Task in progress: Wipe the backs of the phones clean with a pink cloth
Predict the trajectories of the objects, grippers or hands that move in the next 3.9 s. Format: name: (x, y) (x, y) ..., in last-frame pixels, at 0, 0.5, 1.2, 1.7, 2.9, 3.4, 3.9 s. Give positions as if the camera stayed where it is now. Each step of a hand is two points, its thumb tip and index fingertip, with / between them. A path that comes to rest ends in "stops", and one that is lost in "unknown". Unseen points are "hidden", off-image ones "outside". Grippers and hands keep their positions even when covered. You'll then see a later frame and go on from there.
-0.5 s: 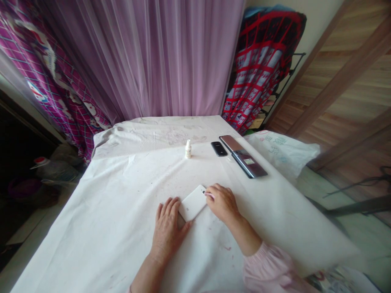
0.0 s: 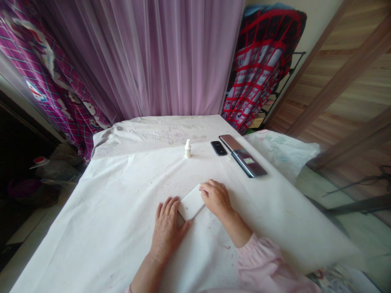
small pink cloth: (204, 191) (196, 200) (207, 194) (203, 198) (201, 200) (204, 192) (204, 192)
left hand: (186, 219)/(181, 202) (186, 219)/(181, 201) (186, 219)/(181, 201) (187, 221)/(181, 203) (188, 220)/(181, 203) (189, 212)/(183, 193) (184, 209)/(180, 191)
right hand: (205, 190)/(199, 191) (196, 198)/(191, 199) (208, 193)/(202, 193) (205, 197)/(199, 197) (203, 198)/(196, 199) (206, 192)/(201, 191) (205, 192)/(199, 190)

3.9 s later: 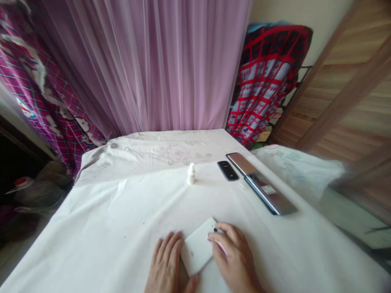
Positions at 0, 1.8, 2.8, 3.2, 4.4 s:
white smartphone: (200, 246) hidden (194, 258) stops
small pink cloth: (215, 242) (218, 246) (217, 249) (218, 248) (210, 256)
right hand: (216, 241)/(208, 238) (217, 246)/(208, 240) (215, 246)/(207, 244) (215, 244)/(207, 242) (209, 252)/(200, 251)

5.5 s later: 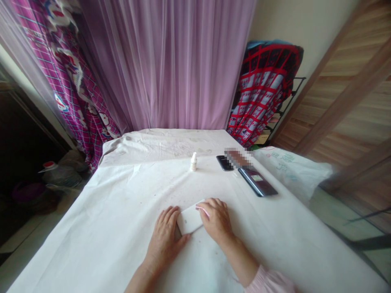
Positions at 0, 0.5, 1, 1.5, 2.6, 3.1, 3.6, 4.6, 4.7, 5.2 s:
white smartphone: (192, 218) (192, 217) (195, 218) (194, 213) (189, 189) (183, 188) (189, 189) (182, 189) (182, 189) (187, 190)
small pink cloth: (203, 212) (201, 225) (211, 217) (207, 209) (199, 187) (189, 193) (199, 188) (185, 197) (187, 196) (194, 191)
left hand: (186, 234)/(181, 213) (188, 234)/(182, 213) (187, 234)/(182, 213) (182, 226)/(179, 207) (182, 197)/(176, 184) (179, 197)/(177, 185) (179, 198)/(177, 184) (178, 199)/(177, 186) stops
right hand: (202, 209)/(196, 208) (200, 221)/(193, 221) (210, 215)/(204, 214) (206, 208)/(198, 208) (198, 184)/(193, 184) (186, 190)/(182, 191) (197, 187)/(195, 188) (183, 196)/(180, 197) (185, 194)/(182, 195) (193, 189)/(191, 191)

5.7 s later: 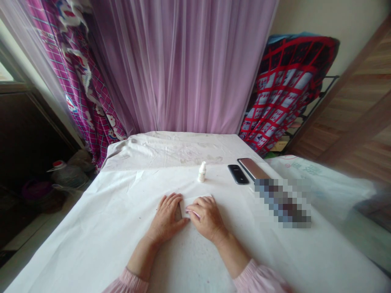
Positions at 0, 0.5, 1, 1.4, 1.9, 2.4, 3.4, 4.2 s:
small pink cloth: (194, 213) (198, 210) (205, 205) (197, 211) (197, 211) (204, 206) (201, 207) (197, 204)
right hand: (191, 211)/(186, 211) (196, 208)/(192, 209) (203, 204)/(200, 205) (194, 207)/(190, 209) (195, 210)/(191, 211) (203, 204)/(200, 206) (199, 205)/(197, 207) (197, 203)/(193, 202)

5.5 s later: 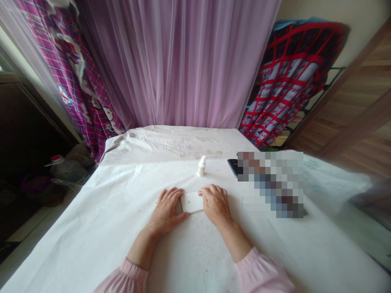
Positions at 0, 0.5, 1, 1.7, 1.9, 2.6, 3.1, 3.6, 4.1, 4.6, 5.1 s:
white smartphone: (195, 203) (189, 204) (190, 203) (191, 203) (190, 203) (192, 203) (194, 202) (186, 205) (190, 204) (199, 202) (197, 202)
small pink cloth: (201, 195) (191, 199) (196, 198) (197, 198) (196, 198) (198, 198) (202, 194) (186, 198) (191, 196) (208, 194) (202, 195)
right hand: (204, 194)/(199, 194) (193, 199)/(187, 199) (199, 198)/(193, 197) (198, 198)/(194, 197) (198, 198)/(193, 197) (199, 197)/(195, 197) (203, 193)/(199, 193) (188, 196)/(186, 198) (192, 194)/(190, 197) (208, 191)/(204, 196) (202, 193)/(199, 196)

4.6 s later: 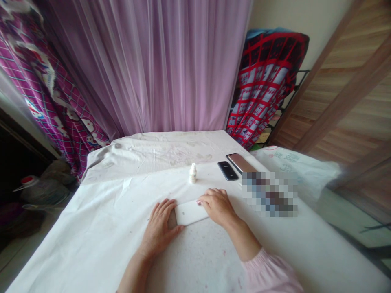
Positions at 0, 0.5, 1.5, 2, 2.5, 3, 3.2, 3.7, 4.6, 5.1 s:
white smartphone: (193, 212) (191, 213) (187, 215) (194, 212) (191, 212) (183, 216) (181, 217) (179, 216) (194, 212) (185, 215)
small pink cloth: (202, 203) (195, 204) (192, 210) (207, 204) (199, 207) (186, 212) (181, 214) (178, 216) (205, 206) (191, 210)
right hand: (202, 200)/(198, 205) (196, 202)/(193, 206) (190, 209)/(187, 211) (204, 204)/(204, 207) (197, 206)/(194, 209) (185, 211)/(183, 212) (180, 213)/(179, 214) (178, 215)/(176, 217) (202, 205)/(202, 208) (189, 209)/(187, 212)

